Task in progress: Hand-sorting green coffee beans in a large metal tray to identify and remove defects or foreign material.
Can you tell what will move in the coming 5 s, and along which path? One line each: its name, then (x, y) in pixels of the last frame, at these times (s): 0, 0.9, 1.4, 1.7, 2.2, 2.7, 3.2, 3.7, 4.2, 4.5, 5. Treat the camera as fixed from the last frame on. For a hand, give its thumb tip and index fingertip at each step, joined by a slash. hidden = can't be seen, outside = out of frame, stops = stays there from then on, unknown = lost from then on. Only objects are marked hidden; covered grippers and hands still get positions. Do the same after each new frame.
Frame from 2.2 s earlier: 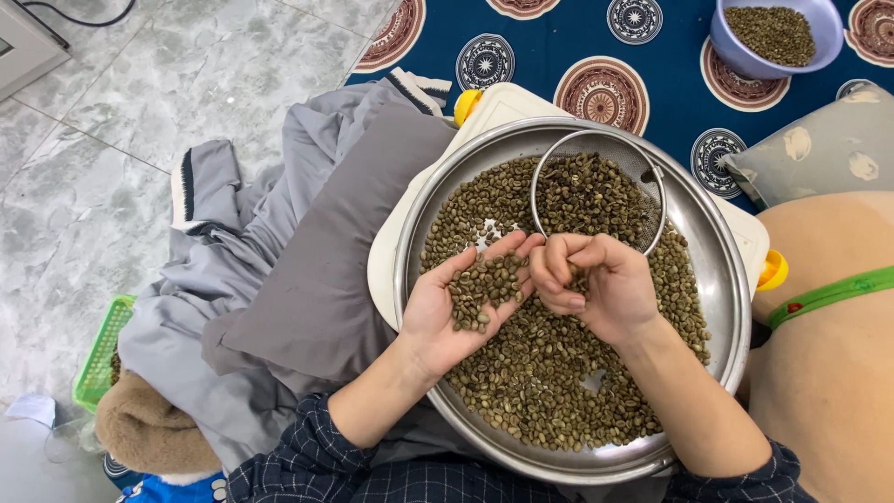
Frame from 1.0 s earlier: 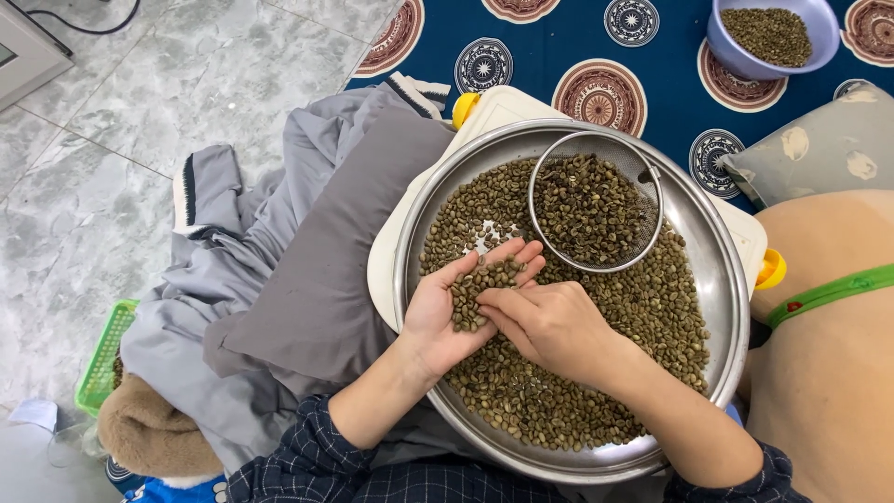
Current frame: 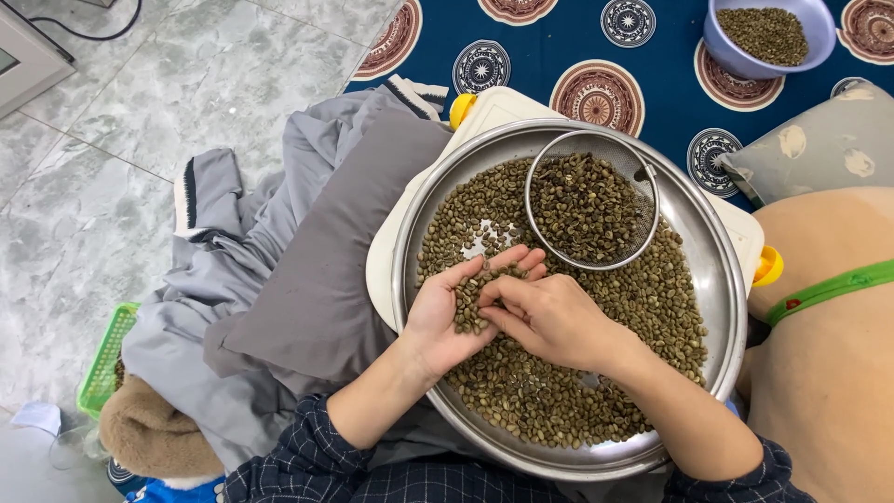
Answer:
left hand: (477, 255)/(520, 244) (466, 242)/(513, 220) (472, 250)/(521, 231) (473, 251)/(523, 235) (480, 256)/(527, 243) (470, 251)/(511, 236) (464, 246)/(506, 229) (471, 250)/(516, 235) stops
right hand: (490, 311)/(490, 306) (497, 301)/(479, 286) (494, 308)/(480, 295) (493, 311)/(475, 296) (486, 304)/(482, 294) (538, 266)/(522, 273) (534, 242)/(496, 250) (477, 340)/(463, 322) (500, 292)/(489, 282) (517, 274)/(503, 262) (502, 292)/(491, 279)

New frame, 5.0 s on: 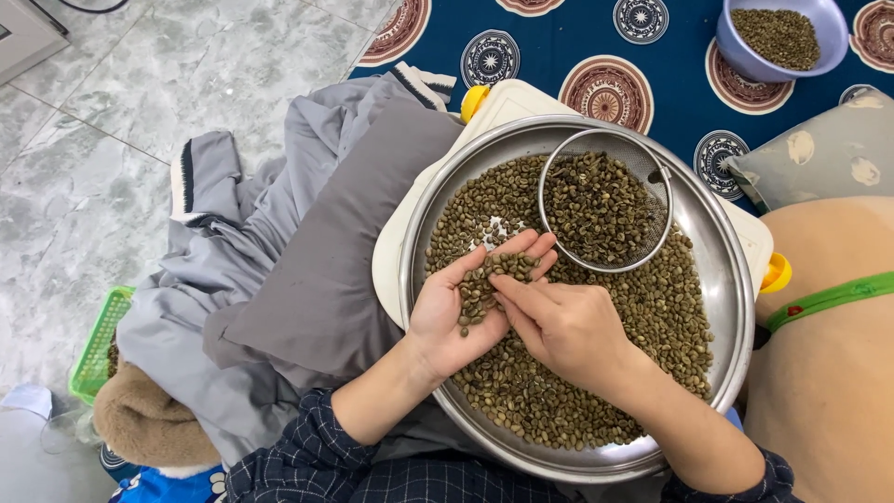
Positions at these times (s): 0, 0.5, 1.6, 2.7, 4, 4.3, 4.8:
right hand: (511, 293)/(500, 279) (508, 300)/(501, 287) (554, 249)/(547, 286) (505, 304)/(498, 293) (505, 298)/(495, 285) (507, 304)/(494, 294) (508, 303)/(507, 295)

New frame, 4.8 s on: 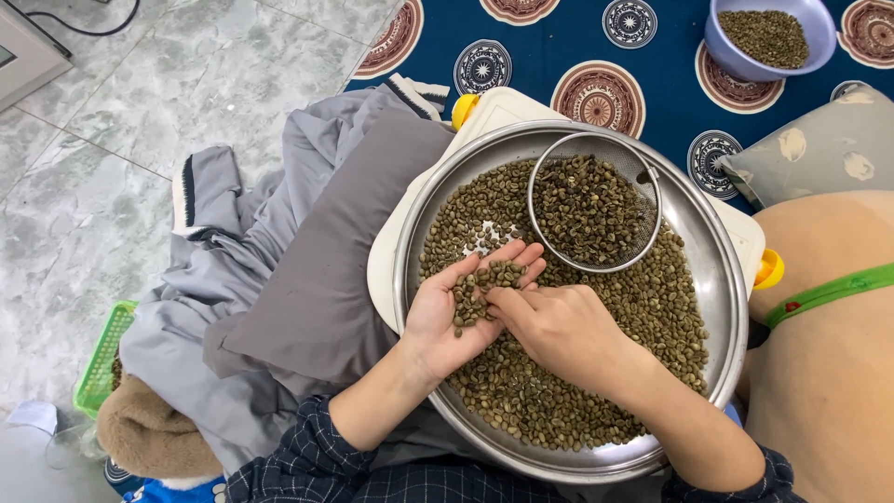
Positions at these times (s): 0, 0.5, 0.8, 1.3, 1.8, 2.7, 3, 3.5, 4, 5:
handful of green coffee beans: (479, 289) (478, 288) (477, 286) (477, 287) (476, 286) (469, 273) stops
left hand: (473, 254)/(519, 240) (470, 254)/(516, 239) (470, 252)/(516, 236) (470, 253)/(515, 237) (467, 251)/(512, 234) (455, 238)/(502, 215) (453, 238)/(499, 216) (458, 242)/(503, 222) (453, 238)/(497, 216) (455, 242)/(501, 223)
right hand: (501, 305)/(500, 297) (501, 306)/(494, 297) (506, 306)/(494, 296) (502, 307)/(494, 296) (494, 302)/(494, 290) (506, 297)/(490, 277) (509, 299)/(477, 276) (499, 298)/(497, 291) (549, 236)/(575, 285) (509, 284)/(490, 267)

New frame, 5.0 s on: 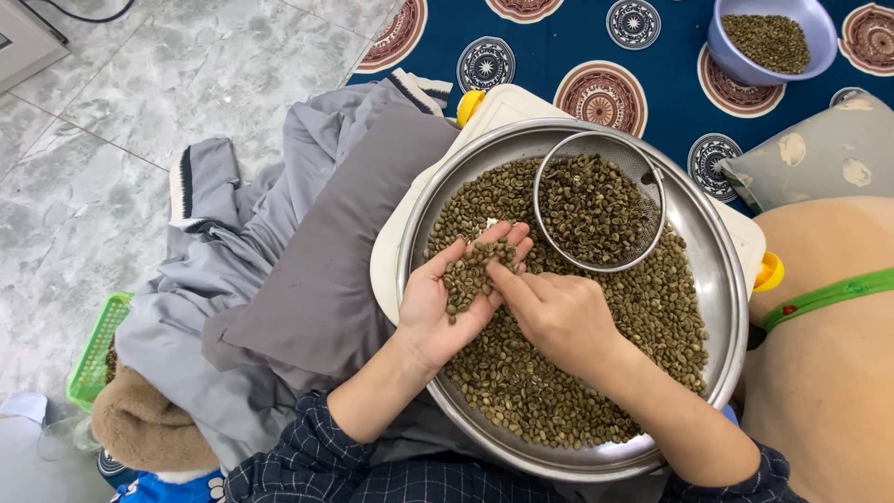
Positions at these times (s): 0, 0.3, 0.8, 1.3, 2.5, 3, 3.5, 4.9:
right hand: (511, 281)/(492, 264) (502, 282)/(498, 264) (504, 286)/(500, 275) (503, 294)/(495, 283) (522, 274)/(511, 288) (635, 174)/(615, 187) (588, 193)/(582, 182) (494, 276)/(487, 268)

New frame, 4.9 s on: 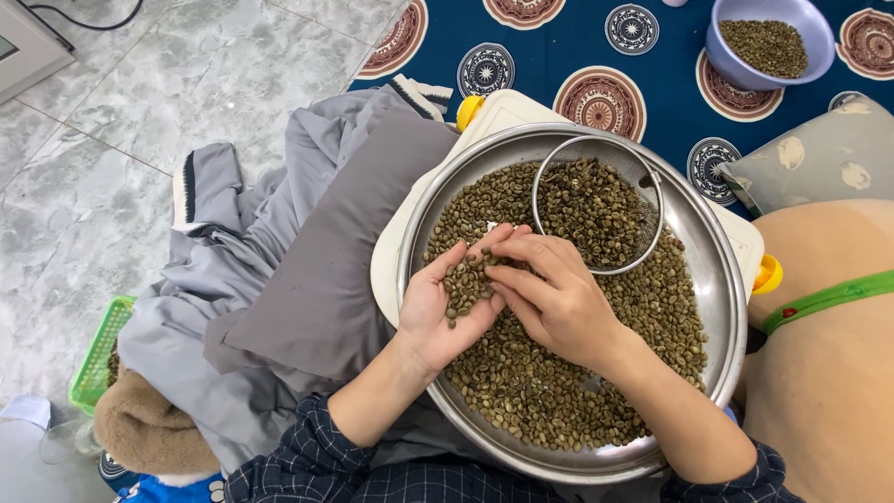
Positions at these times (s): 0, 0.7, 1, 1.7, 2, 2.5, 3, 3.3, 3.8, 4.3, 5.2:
handful of green coffee beans: (468, 282) (473, 290) (473, 288) (474, 295) (476, 299) (479, 285) (474, 289) (474, 289) (477, 298) (478, 283) (474, 287)
left hand: (459, 239)/(507, 218) (473, 251)/(512, 233) (470, 241)/(514, 227) (469, 248)/(513, 243) (476, 251)/(514, 251) (470, 241)/(516, 230) (468, 239)/(519, 228) (469, 242)/(521, 232) (481, 249)/(530, 244) (465, 237)/(515, 225) (469, 243)/(519, 231)
right hand: (493, 277)/(486, 269) (493, 276)/(490, 262) (496, 270)/(488, 259) (492, 279)/(480, 268) (497, 283)/(486, 275) (557, 248)/(543, 245) (509, 279)/(495, 261) (505, 282)/(492, 270) (502, 291)/(501, 282) (572, 244)/(563, 240) (505, 281)/(496, 273)

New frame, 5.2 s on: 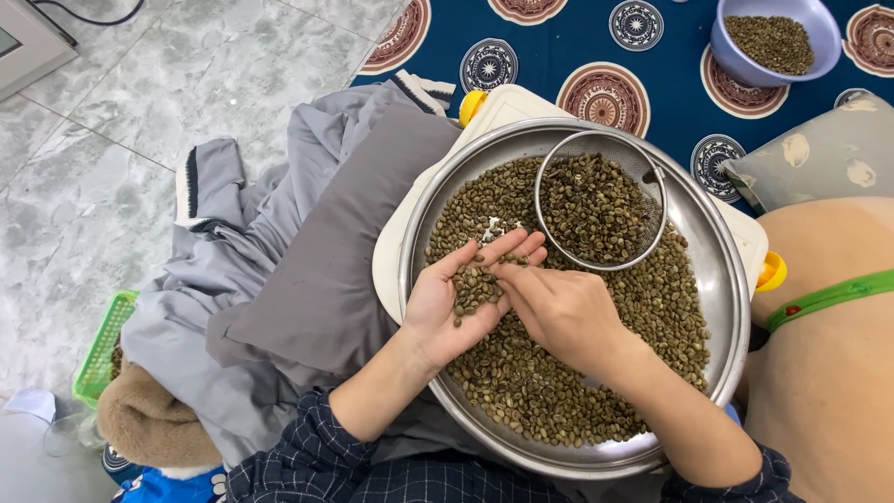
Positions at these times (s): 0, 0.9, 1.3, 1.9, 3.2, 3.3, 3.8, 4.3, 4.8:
left hand: (472, 241)/(523, 229) (468, 243)/(518, 231) (470, 240)/(518, 228) (471, 242)/(520, 233) (492, 244)/(540, 243) (494, 243)/(535, 245) (475, 242)/(526, 231) (469, 243)/(524, 230) (468, 239)/(527, 230)
right hand: (508, 279)/(499, 271) (507, 291)/(498, 281) (526, 268)/(511, 277) (535, 259)/(531, 289) (507, 287)/(505, 271) (508, 286)/(505, 272) (561, 269)/(541, 273) (517, 291)/(499, 273) (556, 277)/(533, 268)

